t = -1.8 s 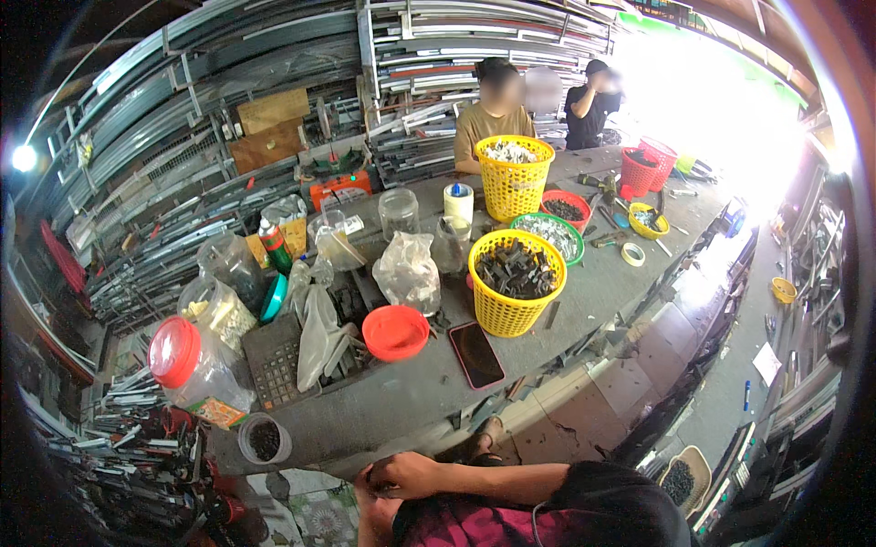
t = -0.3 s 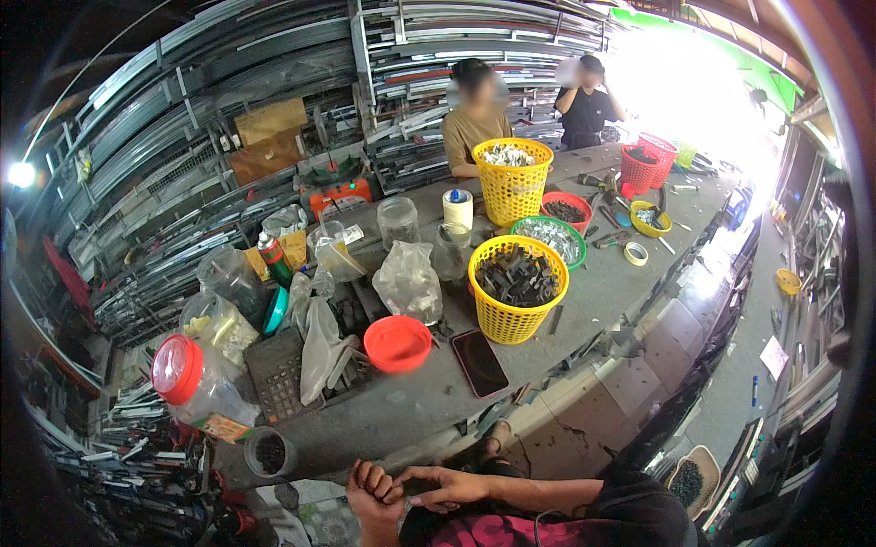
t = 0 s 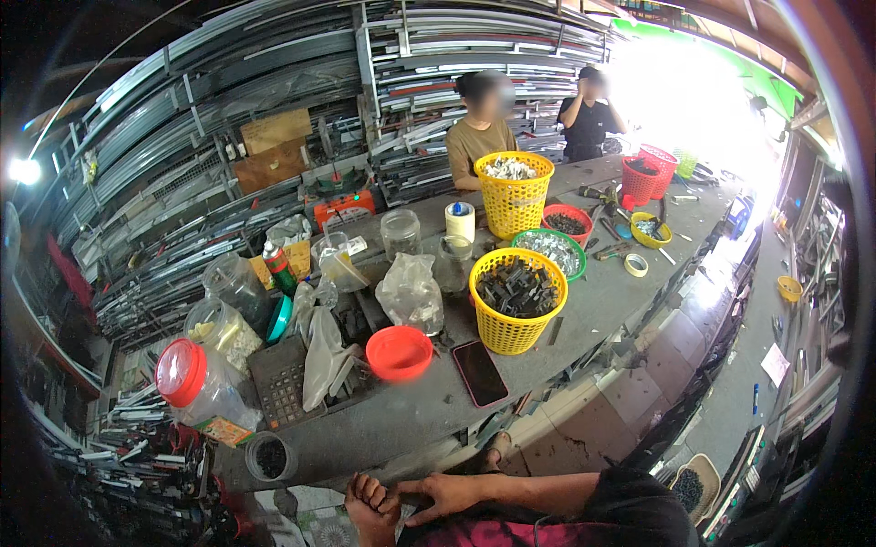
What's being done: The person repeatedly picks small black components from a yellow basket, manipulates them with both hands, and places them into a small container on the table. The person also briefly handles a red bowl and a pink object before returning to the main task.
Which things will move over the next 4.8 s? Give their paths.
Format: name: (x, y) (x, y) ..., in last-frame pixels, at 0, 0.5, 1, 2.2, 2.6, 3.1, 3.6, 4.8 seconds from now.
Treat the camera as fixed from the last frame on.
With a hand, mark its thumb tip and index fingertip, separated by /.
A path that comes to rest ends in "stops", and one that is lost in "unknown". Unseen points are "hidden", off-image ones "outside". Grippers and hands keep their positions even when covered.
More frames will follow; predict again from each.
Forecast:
left hand: (354, 477)/(357, 496) (352, 478)/(353, 506) (331, 507)/(342, 524) (326, 415)/(338, 437) (339, 412)/(349, 435) (323, 422)/(331, 440) (309, 421)/(317, 437) (348, 430)/(352, 441)
right hand: (411, 523)/(390, 496) (425, 539)/(391, 509) (415, 536)/(367, 512) (581, 314)/(586, 311) stops

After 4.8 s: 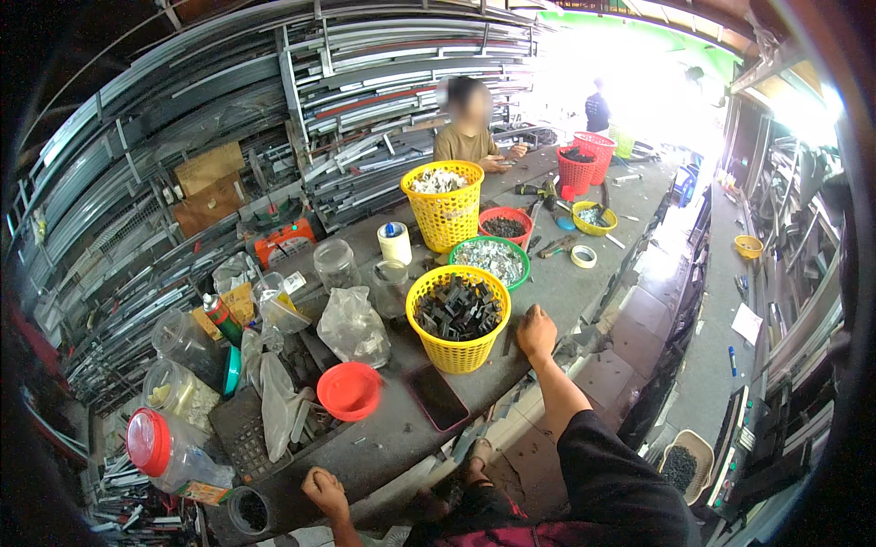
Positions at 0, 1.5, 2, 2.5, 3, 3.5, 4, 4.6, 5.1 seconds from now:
right hand: (526, 317)/(531, 314) (522, 320)/(532, 314) (518, 414)/(521, 415) (466, 506)/(460, 500) (466, 511)/(460, 505) (457, 509)/(454, 504) (453, 504)/(451, 499) stops

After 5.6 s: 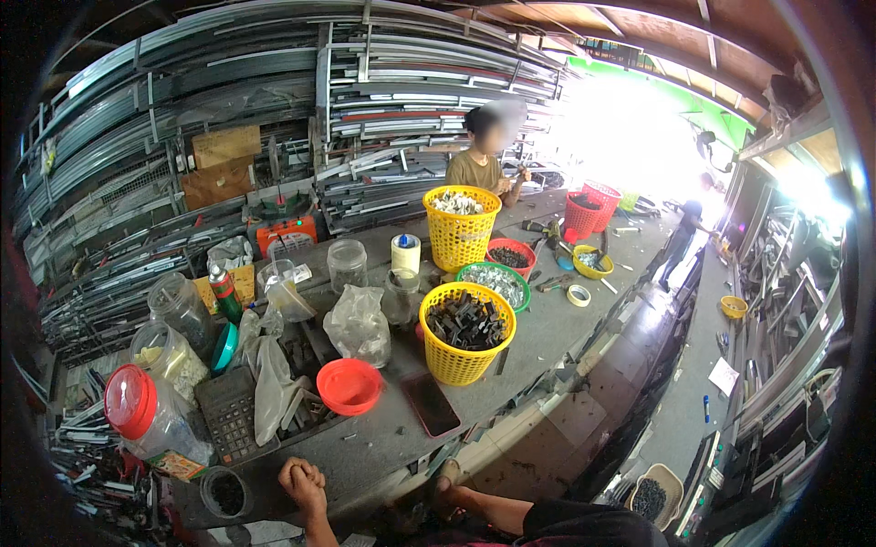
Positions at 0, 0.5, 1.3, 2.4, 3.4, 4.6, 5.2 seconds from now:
left hand: (298, 462)/(305, 472) (299, 464)/(304, 471) (350, 443)/(356, 449) (370, 447)/(372, 449) (377, 456)/(376, 457) (367, 465)/(371, 464) (377, 469)/(380, 460)
right hand: (425, 508)/(428, 505) (408, 520)/(411, 518) (355, 423)/(321, 437) (367, 435)/(344, 445) (355, 447)/(349, 454) (341, 447)/(343, 457) (349, 459)/(347, 458)

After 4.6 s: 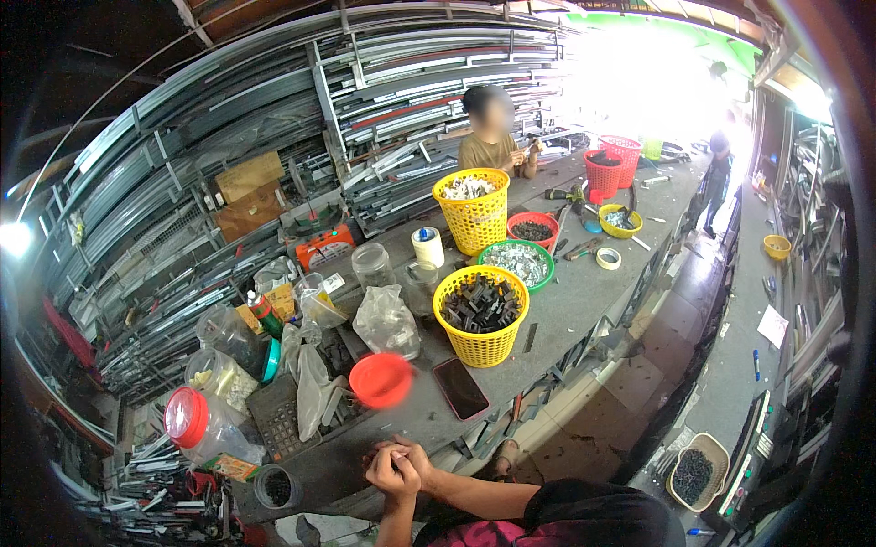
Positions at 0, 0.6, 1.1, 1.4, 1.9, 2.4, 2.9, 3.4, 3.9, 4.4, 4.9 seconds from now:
left hand: (396, 451)/(401, 450) (404, 454)/(407, 445) (407, 450)/(412, 437) (407, 450)/(411, 442) (368, 489)/(372, 482) (375, 528)/(377, 524) (404, 534)/(405, 529) (410, 521)/(410, 517) (415, 514)/(410, 510) (413, 498)/(404, 492) (336, 480)/(317, 474)
right hand: (387, 438)/(388, 447) (393, 448)/(391, 448) (397, 448)/(392, 441) (399, 450)/(390, 447) (394, 439)/(395, 457) (422, 395)/(419, 423) (398, 405)/(411, 424) (388, 419)/(404, 437) (390, 426)/(407, 445) (461, 417)/(479, 436) (566, 287)/(565, 311)

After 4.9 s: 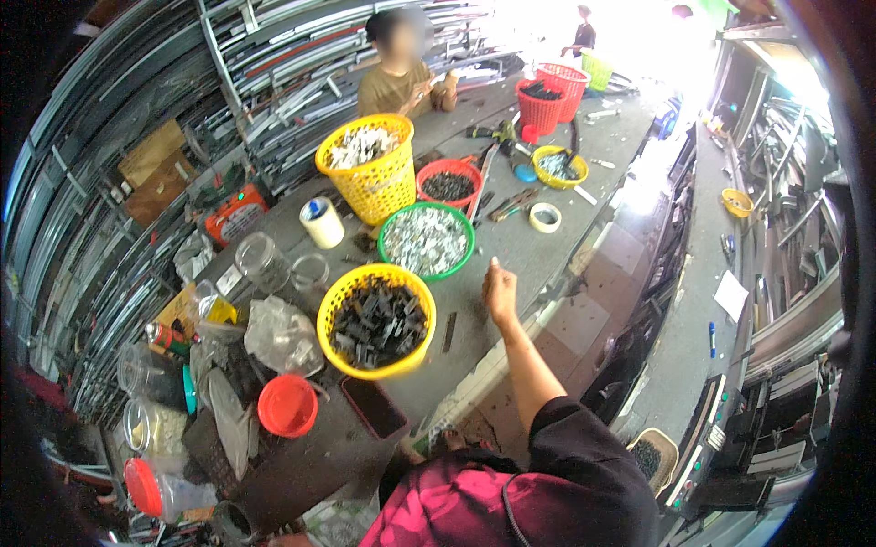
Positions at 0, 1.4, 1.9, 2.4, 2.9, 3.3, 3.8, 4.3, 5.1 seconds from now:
left hand: (283, 503)/(266, 500) (277, 468)/(253, 468) (243, 500)/(226, 510) (273, 517)/(261, 531) (262, 536)/(256, 543) (261, 506)/(232, 504) (257, 511)/(239, 507) (251, 508)/(239, 509) (250, 506)/(231, 502)
right hand: (493, 261)/(492, 289) (475, 266)/(481, 285) (471, 270)/(476, 283) (475, 258)/(479, 258) (471, 258)/(476, 267) (470, 269)/(472, 278) (462, 271)/(466, 282) stops

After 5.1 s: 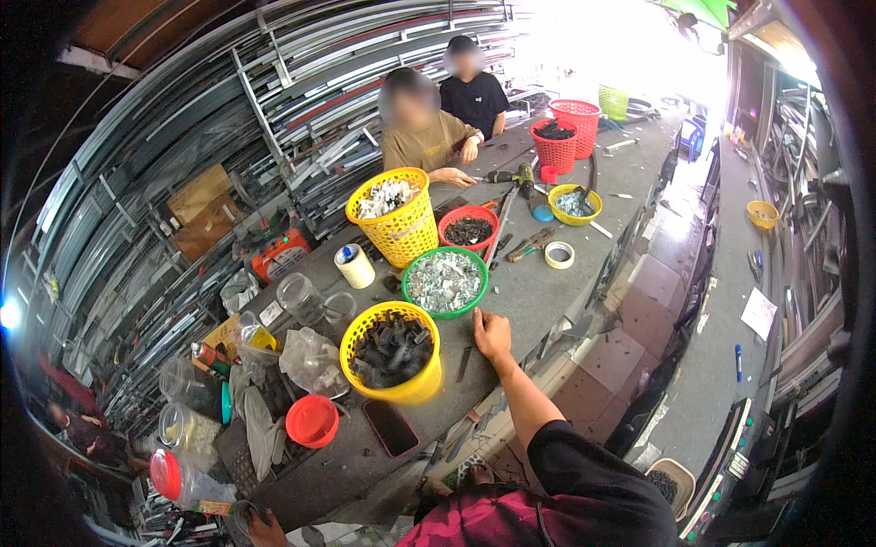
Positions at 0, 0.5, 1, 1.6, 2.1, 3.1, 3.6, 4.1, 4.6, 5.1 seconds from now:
left hand: (267, 510)/(250, 506) (267, 501)/(251, 502) (283, 505)/(252, 503) (255, 499)/(231, 506) (254, 494)/(233, 508) (253, 496)/(230, 511) stops
right hand: (476, 309)/(479, 319) (478, 310)/(483, 320) (482, 301)/(489, 309) (483, 301)/(490, 315) (483, 306)/(490, 316) (492, 297)/(500, 322) (486, 305)/(497, 326) (486, 306)/(496, 323) (494, 298)/(500, 321) (501, 300)/(503, 302)

